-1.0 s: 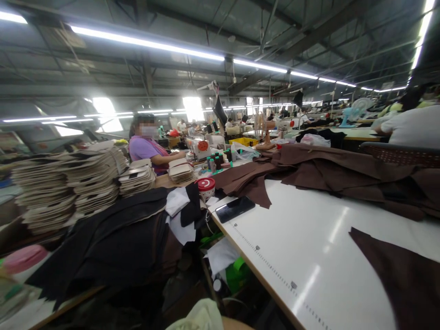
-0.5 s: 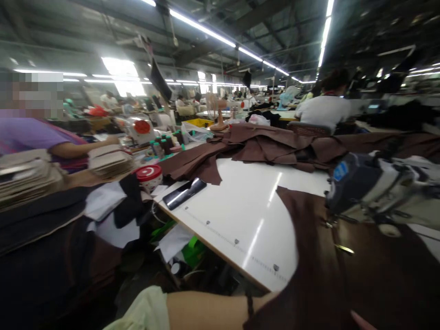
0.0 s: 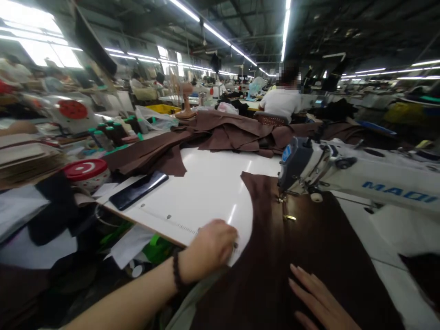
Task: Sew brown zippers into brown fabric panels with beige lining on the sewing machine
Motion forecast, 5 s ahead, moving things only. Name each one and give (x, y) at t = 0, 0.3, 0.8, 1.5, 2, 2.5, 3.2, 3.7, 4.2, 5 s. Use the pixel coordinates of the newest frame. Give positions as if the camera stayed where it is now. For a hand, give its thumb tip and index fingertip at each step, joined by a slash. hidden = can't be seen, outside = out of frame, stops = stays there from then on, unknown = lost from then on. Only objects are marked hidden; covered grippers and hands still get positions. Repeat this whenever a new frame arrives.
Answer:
brown fabric panel with zipper: (292, 261) (286, 262) (287, 261) (286, 242) (287, 235) (284, 237) (284, 237) (283, 236) (281, 233) (281, 232)
left hand: (227, 228)/(229, 228) (255, 276)/(264, 243) (256, 302)/(277, 268) (276, 286)/(280, 247) (277, 273)/(282, 240) (278, 261)/(280, 231) (280, 264)/(280, 232) (281, 254)/(280, 226) (278, 240)/(281, 215) (278, 242)/(279, 221)
right hand: (298, 305)/(283, 278) (297, 302)/(283, 274) (299, 298)/(285, 274) (296, 284)/(284, 256) (298, 247)/(285, 231) (292, 230)/(284, 215) (289, 230)/(283, 215) (287, 223)/(282, 209) (285, 210)/(281, 198) (288, 216)/(287, 201)

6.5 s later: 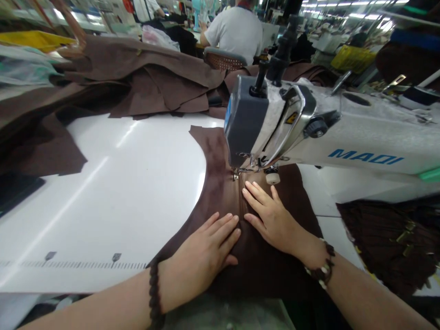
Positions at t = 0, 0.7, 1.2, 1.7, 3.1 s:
brown fabric panel with zipper: (243, 215) (240, 190) (241, 189) (240, 180) (245, 191)
left hand: (239, 260)/(241, 232) (236, 224)/(241, 208) (238, 225)/(242, 202) (238, 212)/(243, 193) (230, 194)/(236, 184)
right hand: (249, 213)/(242, 191) (245, 192)/(241, 178) (243, 189)/(240, 178) (243, 179)/(241, 184) unknown

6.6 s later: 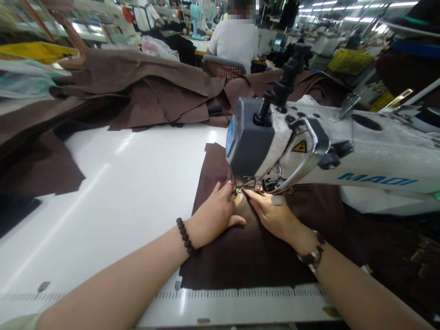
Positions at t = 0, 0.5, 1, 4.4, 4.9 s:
brown fabric panel with zipper: (253, 225) (254, 227) (237, 224) hidden hidden
left hand: (246, 224)/(242, 195) (246, 223)/(242, 195) (215, 223)/(205, 196) unknown
right hand: (252, 199)/(241, 189) (253, 199)/(242, 195) (258, 187)/(256, 192) unknown

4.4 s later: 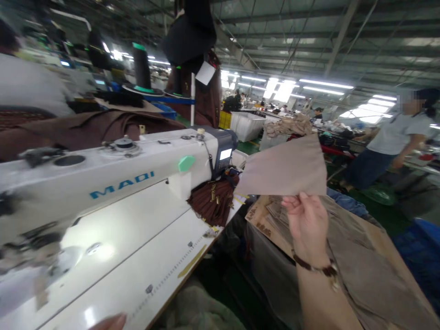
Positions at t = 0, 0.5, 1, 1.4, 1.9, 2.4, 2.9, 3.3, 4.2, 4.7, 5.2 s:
beige lining piece: (287, 168) (166, 254) (124, 291) (102, 302) (106, 302) (128, 292) (123, 293) (97, 302) (102, 300) (107, 298) (112, 296)
right hand: (295, 192)/(293, 197) (186, 290)/(192, 283) (164, 318)/(152, 308) (147, 307)/(145, 315) (140, 296)/(156, 291) (101, 324)/outside (84, 319)/(56, 316) (70, 319)/(48, 303) outside (209, 195)/(202, 190) (179, 208)/(176, 205)

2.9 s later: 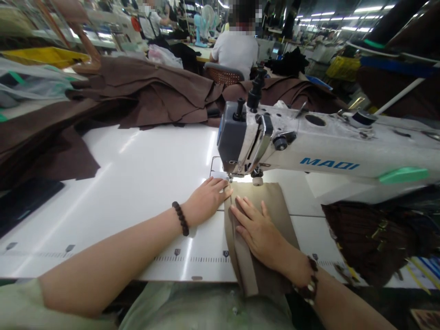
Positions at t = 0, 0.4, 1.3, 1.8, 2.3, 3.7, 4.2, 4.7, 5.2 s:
beige lining piece: (261, 234) (255, 227) (253, 226) (255, 227) (256, 229) (263, 247) (263, 247) (262, 241) (261, 236)
brown zipper: hidden hidden hidden hidden (371, 216) (239, 253) (237, 248) (238, 242) (237, 237)
left hand: (225, 197)/(233, 193) (232, 240)/(240, 234) (226, 259)/(235, 242) unknown
right hand: (241, 225)/(230, 208) (236, 218)/(230, 198) (238, 329)/(226, 298) (378, 226)/(364, 210) (347, 216)/(338, 207) (238, 219)/(230, 202) (238, 218)/(229, 202) (238, 214)/(229, 197) (238, 208)/(230, 192)

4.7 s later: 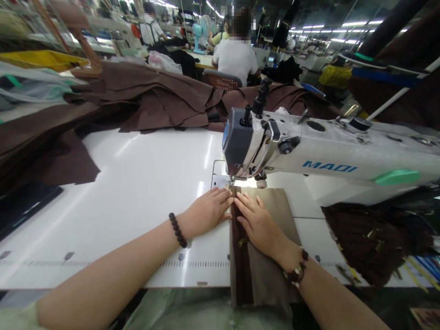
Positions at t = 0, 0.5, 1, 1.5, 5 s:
beige lining piece: (266, 244) (265, 238) (265, 238) (266, 240) (263, 200)
brown zipper: (241, 245) (241, 240) (241, 239) (240, 239) (236, 212)
left hand: (232, 216)/(236, 202) (232, 215)/(235, 199) (242, 291)/(249, 280) (242, 290)/(244, 290) (169, 224)/(171, 193)

